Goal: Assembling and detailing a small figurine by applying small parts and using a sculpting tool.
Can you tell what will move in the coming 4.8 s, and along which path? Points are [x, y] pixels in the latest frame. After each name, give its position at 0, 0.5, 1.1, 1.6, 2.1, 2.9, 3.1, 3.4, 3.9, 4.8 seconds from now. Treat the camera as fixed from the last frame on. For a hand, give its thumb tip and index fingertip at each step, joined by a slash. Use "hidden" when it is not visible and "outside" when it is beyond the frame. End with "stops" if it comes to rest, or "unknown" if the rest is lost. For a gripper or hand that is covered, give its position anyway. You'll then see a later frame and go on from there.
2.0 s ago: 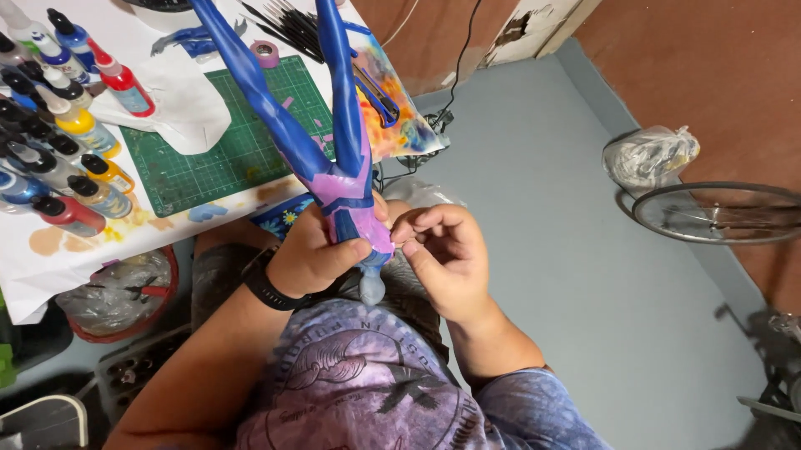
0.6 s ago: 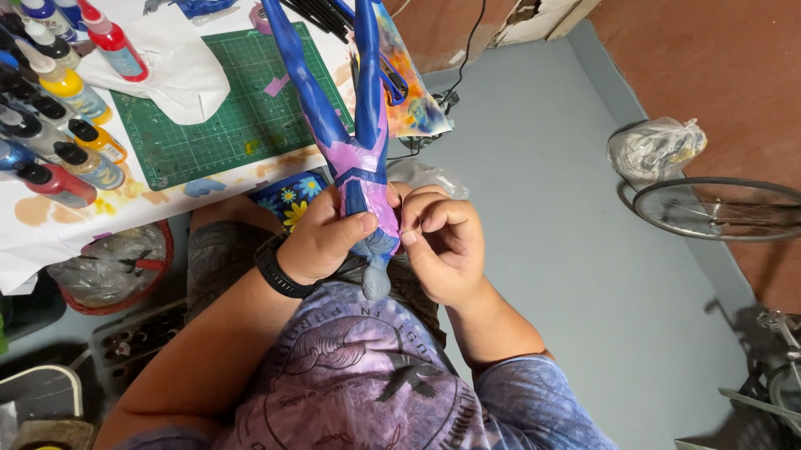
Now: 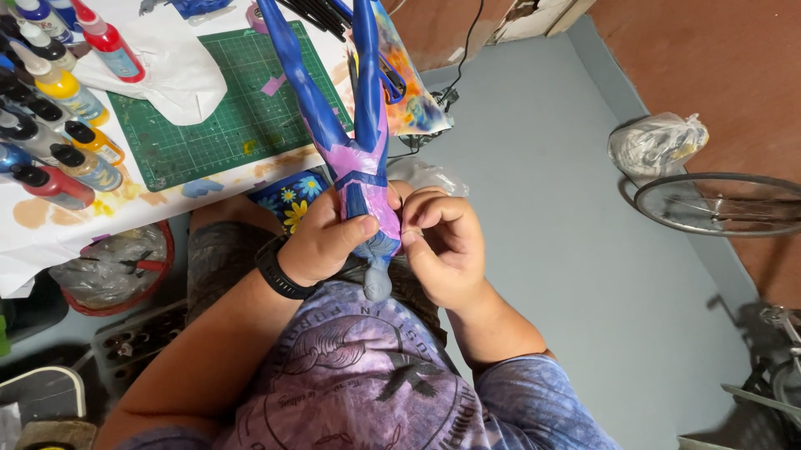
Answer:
blue figurine with pink masking tape: [359, 180] [355, 177] [363, 173] [357, 153] [355, 142] [337, 137] [341, 134] [354, 128] [344, 142] [333, 190]
left hand: [385, 218]/[387, 201] [387, 217]/[390, 198] [394, 212]/[391, 211] [370, 180]/[386, 178] [367, 167]/[386, 164] [357, 160]/[372, 145] [357, 156]/[373, 141] [358, 149]/[385, 148] [380, 163]/[391, 135] [345, 237]/[336, 168]
right hand: [402, 231]/[422, 230] [392, 235]/[419, 216] [397, 211]/[419, 199] [408, 191]/[417, 181] [388, 204]/[404, 182] [422, 216]/[397, 185] [425, 222]/[397, 183] [457, 224]/[418, 173] [408, 237]/[437, 170] [359, 101]/[360, 82]

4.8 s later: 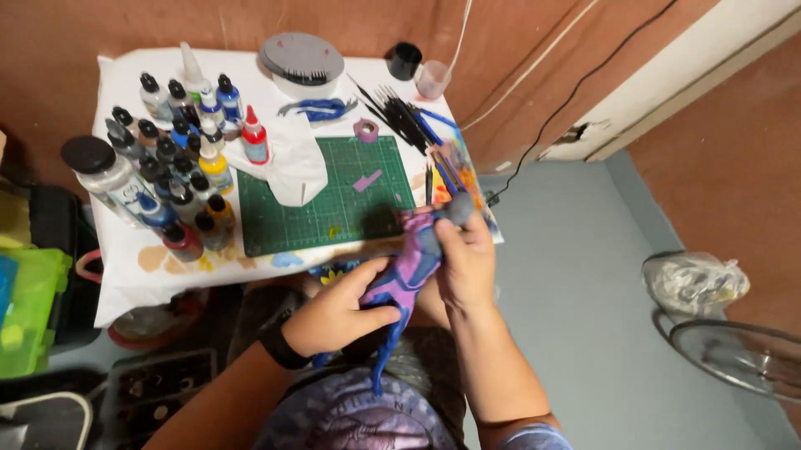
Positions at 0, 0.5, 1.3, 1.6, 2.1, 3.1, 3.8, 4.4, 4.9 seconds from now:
blue figurine with pink masking tape: [403, 280] [331, 214] [331, 216] [331, 216] [338, 221] [341, 223] [343, 223] [366, 254] [402, 281]
left hand: [404, 319]/[402, 261] [341, 222]/[329, 196] [346, 230]/[335, 204] [346, 230]/[335, 205] [354, 235]/[336, 205] [356, 236]/[338, 208] [358, 237]/[339, 208] [385, 274]/[358, 240] [395, 268]/[386, 236]
right hand: [441, 220]/[441, 206] [385, 187]/[379, 182] [379, 186]/[378, 185] [375, 187]/[375, 186] [378, 182]/[382, 182] [379, 182]/[382, 181] [380, 183]/[384, 182] [382, 245]/[386, 198] [408, 287]/[441, 231]

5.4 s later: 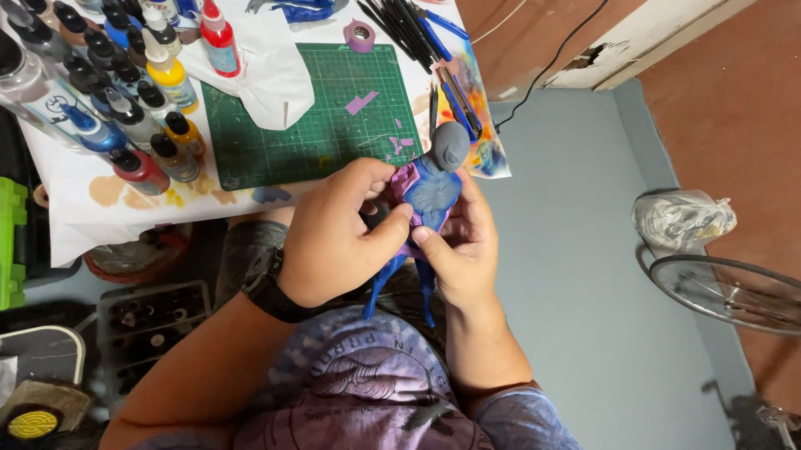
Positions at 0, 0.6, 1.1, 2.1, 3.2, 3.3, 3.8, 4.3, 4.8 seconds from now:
blue figurine with pink masking tape: [416, 230] [414, 227] [416, 226] [415, 223] [417, 240] [417, 245] [415, 251] stops
left hand: [410, 216]/[398, 180] [396, 205]/[390, 175] [403, 208]/[404, 176] [403, 204]/[408, 177] [409, 199]/[410, 203] [399, 212]/[411, 201] [396, 199]/[410, 204] [399, 198]/[413, 205] [396, 206]/[406, 210]
right hand: [417, 232]/[464, 167] [413, 228]/[460, 162] [413, 227]/[465, 162] [413, 219]/[459, 154] [431, 222]/[437, 163] [429, 225]/[438, 165] [411, 235]/[430, 165] [417, 241]/[413, 168] [415, 241]/[402, 174]

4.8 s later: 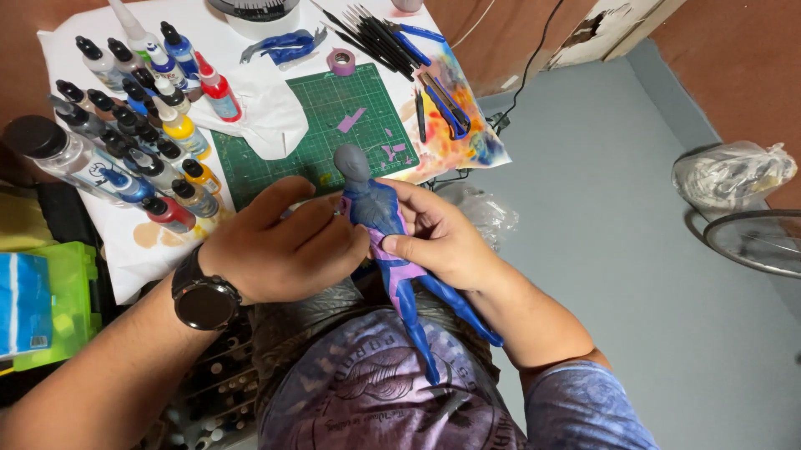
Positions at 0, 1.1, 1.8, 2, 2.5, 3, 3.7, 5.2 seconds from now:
blue figurine with pink masking tape: [393, 259] [392, 264] [397, 266] [392, 265] [347, 265] [342, 273] [376, 294] [379, 297]
black tweezers: [421, 115] [421, 115] [421, 115] [421, 115] [421, 115] [429, 163] [446, 267] [439, 285]
left hand: [355, 216]/[361, 219] [354, 221]/[366, 222] [356, 235]/[366, 229] [350, 240]/[363, 235] [342, 252]/[341, 223] [340, 248]/[349, 221] [378, 266]/[376, 213] [388, 268]/[377, 206]
right hand: [387, 247]/[367, 186] [391, 251]/[376, 190] [397, 251]/[380, 187] [394, 254]/[381, 186] [361, 247]/[352, 192] [406, 118]/[414, 92] [446, 278]/[446, 237] [411, 281]/[419, 265]

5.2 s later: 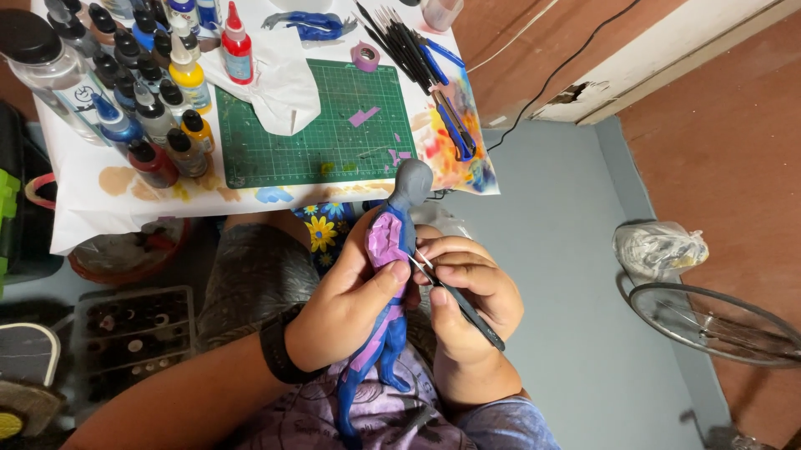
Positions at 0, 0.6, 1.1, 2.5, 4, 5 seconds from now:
blue figurine with pink masking tape: [388, 301] [389, 303] [391, 303] [389, 302] [315, 201] [316, 216]
left hand: [402, 274]/[402, 211] [401, 277]/[401, 213] [403, 278]/[404, 211] [398, 279]/[398, 214] [287, 165]/[321, 161] [302, 171]/[326, 172]
right hand: [430, 291]/[443, 277] [432, 294]/[443, 277] [436, 293]/[447, 276] [435, 293]/[444, 279] [422, 108]/[427, 101] [389, 108]/[393, 110]

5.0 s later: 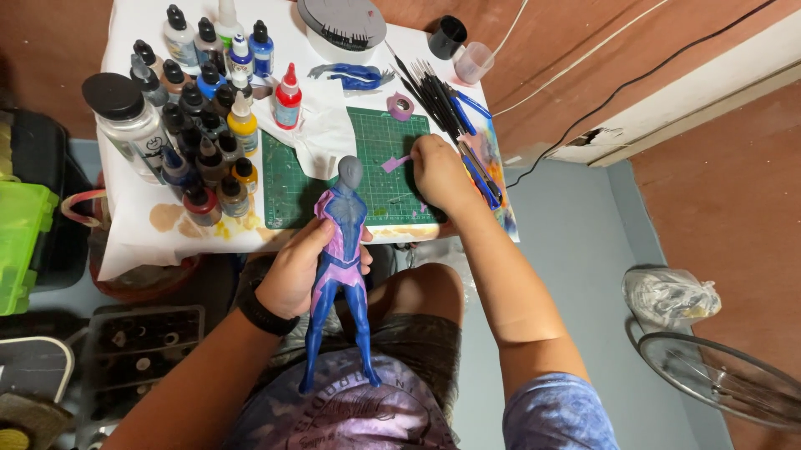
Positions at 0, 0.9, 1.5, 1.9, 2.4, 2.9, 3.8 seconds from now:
blue figurine with pink masking tape: [340, 262] [368, 304] [391, 315] [395, 315] [397, 314] stops
small strip of pink masking tape: [402, 160] [453, 263] [461, 308] [451, 307] [445, 302] [443, 300] [435, 303]
left hand: [330, 220]/[352, 220] [374, 290]/[392, 234] [400, 315]/[390, 243] [418, 316]/[398, 258] [418, 308]/[399, 269] [420, 305]/[406, 263] [427, 314]/[411, 279]
right hand: [413, 154]/[416, 156] [456, 278]/[434, 258] [444, 297]/[439, 296] [441, 295]/[437, 300] [434, 284]/[437, 294] [435, 283]/[433, 293] [421, 291]/[433, 302]

